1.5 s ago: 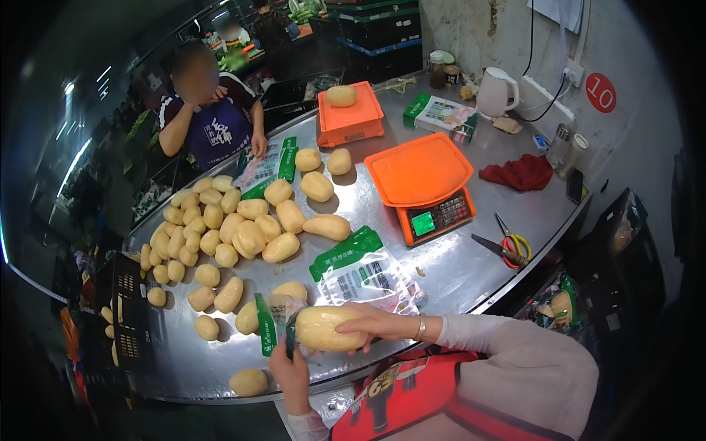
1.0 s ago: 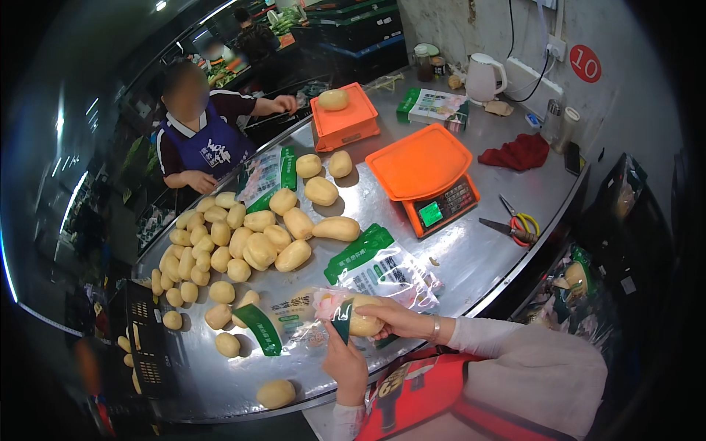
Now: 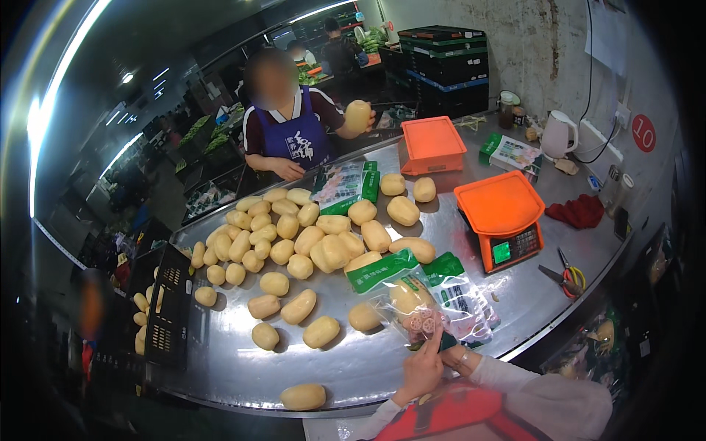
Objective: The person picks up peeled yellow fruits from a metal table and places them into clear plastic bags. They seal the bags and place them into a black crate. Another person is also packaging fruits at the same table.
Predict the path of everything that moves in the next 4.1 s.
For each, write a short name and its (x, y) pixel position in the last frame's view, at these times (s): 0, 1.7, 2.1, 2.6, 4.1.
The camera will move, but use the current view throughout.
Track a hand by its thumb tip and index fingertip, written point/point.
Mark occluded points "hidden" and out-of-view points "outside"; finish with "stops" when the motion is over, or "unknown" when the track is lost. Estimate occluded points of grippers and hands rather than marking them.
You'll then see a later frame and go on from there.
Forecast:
large peeled yellow fruit: (409, 298) (484, 311) (606, 304) hidden hidden
clear plastic bag with green ends: (404, 298) (495, 312) (549, 329) hidden hidden
left hand: (435, 354)/(439, 325) (493, 279)/(501, 265) (611, 303)/(614, 291) (573, 333)/(576, 326) (451, 385)/(450, 377)
right hand: (415, 331)/(411, 325) (557, 339)/(580, 286) (555, 325)/(577, 296) unknown

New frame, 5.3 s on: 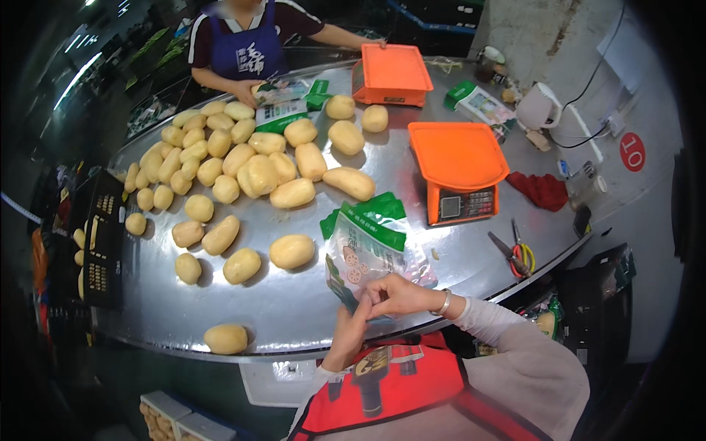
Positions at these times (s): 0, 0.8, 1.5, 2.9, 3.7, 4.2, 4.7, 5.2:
large peeled yellow fruit: hidden (624, 273) hidden (474, 148) (466, 160) (473, 151) (629, 227) (597, 291)
clear plastic bag with green ends: hidden (631, 266) (608, 277) (450, 148) (448, 158) (453, 141) (636, 225) (607, 283)
clear plastic bag with green ends: (362, 254) (322, 262) (390, 250) (322, 282) (309, 265) (316, 278) (435, 247) (479, 258)
left hand: (368, 296)/(374, 289) (341, 288)/(341, 283) (404, 291)/(400, 275) (343, 339)/(328, 332) (333, 321)/(321, 311) (363, 303)/(357, 287) (466, 277)/(473, 260) (459, 292)/(466, 278)
right hand: (368, 316)/(385, 304) (463, 265)/(467, 256) (597, 287)/(603, 293) (427, 143)/(432, 136) (464, 138)/(459, 108) (439, 142)/(448, 141) (655, 211)/(650, 219) (612, 290)/(610, 297)

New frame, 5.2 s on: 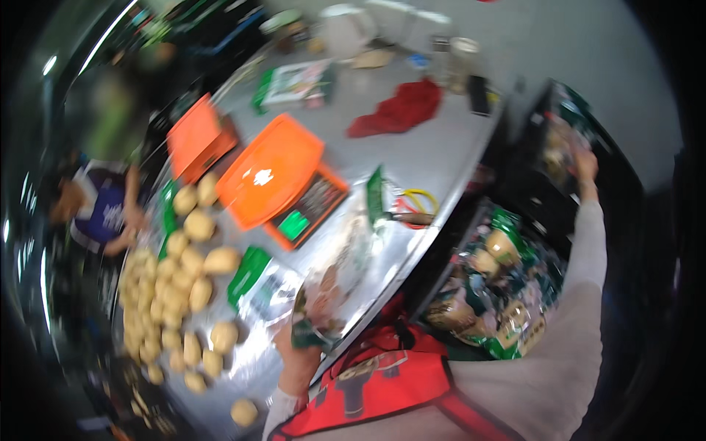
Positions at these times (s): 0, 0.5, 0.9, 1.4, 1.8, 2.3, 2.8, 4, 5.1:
clear plastic bag with green ends: (342, 265) (309, 293) (271, 297) (236, 362) (210, 355) (232, 378) (223, 391) (226, 367) (246, 344)
oval peeled yellow fruit: (224, 336) (224, 336) (224, 336) (224, 336) (224, 336) (224, 336) (239, 340) (263, 372) (241, 353)
left hand: (319, 325)/(312, 312) (305, 335)/(292, 325) (276, 343)/(245, 328) (236, 392)/(211, 389) (245, 396)/(224, 391) (257, 402)/(240, 391) (239, 416)/(222, 406) (256, 383)/(237, 373) (291, 353)/(284, 352)
right hand: (572, 143)/(577, 149) (530, 100)/(537, 86) (286, 323)/(285, 314) (235, 388)/(226, 377) (256, 356)/(239, 350) (268, 375)/(260, 369) (246, 342)/(227, 326) (251, 366)/(258, 363) (267, 353)/(248, 346)

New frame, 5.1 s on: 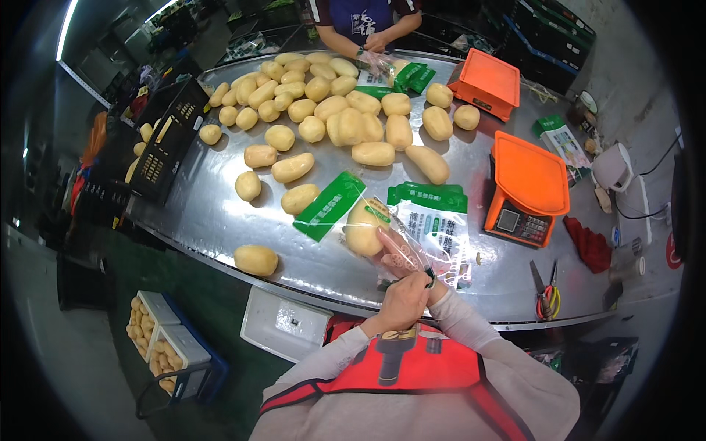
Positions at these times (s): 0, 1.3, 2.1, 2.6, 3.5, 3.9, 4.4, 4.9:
clear plastic bag with green ends: (364, 226) (375, 264) (376, 271) (376, 271) (363, 265) (354, 259) (364, 261) (371, 265)
oval peeled yellow fruit: (365, 229) (339, 239) (343, 243) (342, 245) (342, 247) (338, 246) (340, 246) (345, 253)
plump peeled yellow fruit: (248, 185) (248, 185) (273, 183) (397, 207) (465, 292) (413, 299) (410, 286) (388, 269)
left hand: (428, 288)/(426, 281) (307, 206)/(301, 197) (249, 179)/(273, 171) (377, 199)/(383, 182) (412, 304)/(406, 273) (388, 306)/(385, 290) (393, 299)/(392, 297) (397, 300)/(395, 300)
right hand: (376, 254)/(377, 233) (371, 277)/(370, 262) (447, 289)/(451, 287) (420, 244)/(436, 207) (481, 280)/(455, 278) (421, 292)/(407, 275) (406, 287)/(407, 272) (398, 262)/(383, 261)

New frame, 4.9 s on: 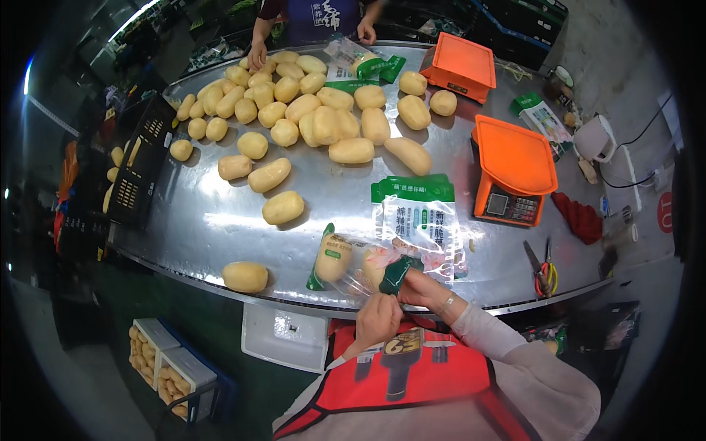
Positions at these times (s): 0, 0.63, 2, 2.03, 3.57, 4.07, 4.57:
clear plastic bag with green ends: (362, 266) (369, 267) (427, 312) (444, 314) hidden hidden hidden
plump peeled yellow fruit: (381, 270) (358, 271) hidden hidden hidden hidden hidden
left hand: (396, 301)/(393, 301) (392, 298)/(391, 298) (492, 337)/(486, 329) (505, 344)/(500, 336) unknown
right hand: (390, 262)/(375, 262) (367, 284)/(371, 277) (471, 351)/(475, 342) (489, 358)/(492, 349) (465, 302)/(455, 289) (421, 268)/(406, 248) (407, 176)/(406, 155)

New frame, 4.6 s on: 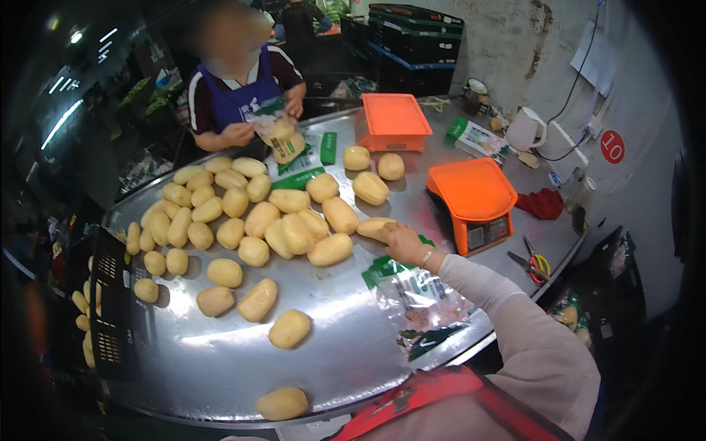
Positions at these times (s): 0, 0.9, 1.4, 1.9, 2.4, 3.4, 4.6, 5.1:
long peeled yellow fruit: (381, 230) (406, 322) (434, 315) (449, 286) (421, 288) (466, 310) (467, 303) (452, 309)
clear plastic bag with green ends: (417, 300) (417, 300) (417, 300) (395, 288) (391, 276) (399, 292) (411, 286) (400, 271)
right hand: (387, 251)/(378, 233) (431, 336)/(400, 297) (444, 313)/(416, 307) (457, 276)/(442, 286) (432, 277)/(414, 280) (471, 314)/(459, 299) (475, 298)/(458, 296) (464, 302)/(444, 302)

